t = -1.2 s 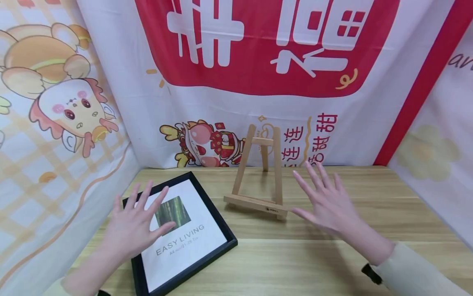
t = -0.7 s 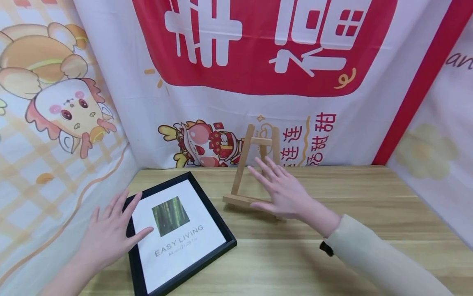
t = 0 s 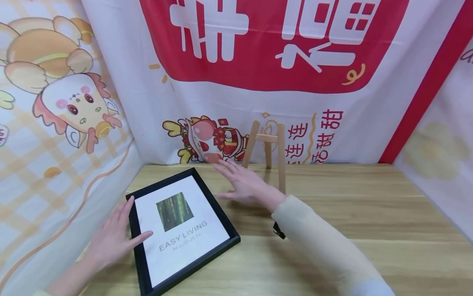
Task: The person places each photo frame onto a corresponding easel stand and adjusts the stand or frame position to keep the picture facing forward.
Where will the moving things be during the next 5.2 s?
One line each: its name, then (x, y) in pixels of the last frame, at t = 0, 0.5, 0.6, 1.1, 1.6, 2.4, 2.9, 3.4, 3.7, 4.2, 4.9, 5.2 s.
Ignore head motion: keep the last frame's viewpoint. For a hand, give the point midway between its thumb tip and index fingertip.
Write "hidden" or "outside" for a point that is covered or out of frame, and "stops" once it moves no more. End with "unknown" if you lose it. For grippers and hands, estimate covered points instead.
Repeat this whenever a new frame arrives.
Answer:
black photo frame with forest picture: (181, 225) (181, 225) (181, 225) (181, 225) (181, 225) (181, 226) (182, 227) (177, 224) (173, 218) (171, 201) (188, 185) (205, 173)
left hand: (140, 213) (139, 221) (138, 222) (137, 229) (136, 229) (135, 232) (136, 232) (132, 227) (127, 221) (125, 204) (140, 186) (158, 173)
right hand: (210, 179) (200, 188) (200, 189) (202, 194) (204, 195) (205, 196) (206, 197) (202, 195) (199, 188) (200, 170) (223, 159) (244, 157)

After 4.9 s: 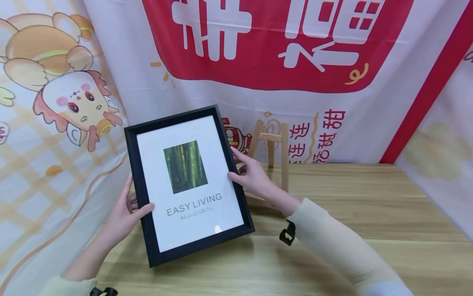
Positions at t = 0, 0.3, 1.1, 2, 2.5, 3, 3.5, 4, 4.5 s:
black photo frame with forest picture: (190, 185) (206, 173) (252, 140) (274, 137) (272, 143) stops
small wooden easel stand: (268, 167) (268, 167) (268, 167) (268, 167) (268, 167) (268, 167) (268, 167) (263, 205) (262, 204)
left hand: (141, 185) (159, 172) (207, 132) (228, 127) (229, 133) (229, 137) (223, 163) (227, 176) (227, 178)
right hand: (225, 159) (246, 157) (294, 137) (313, 141) (309, 144) (308, 145) (305, 181) (296, 191) (296, 190)

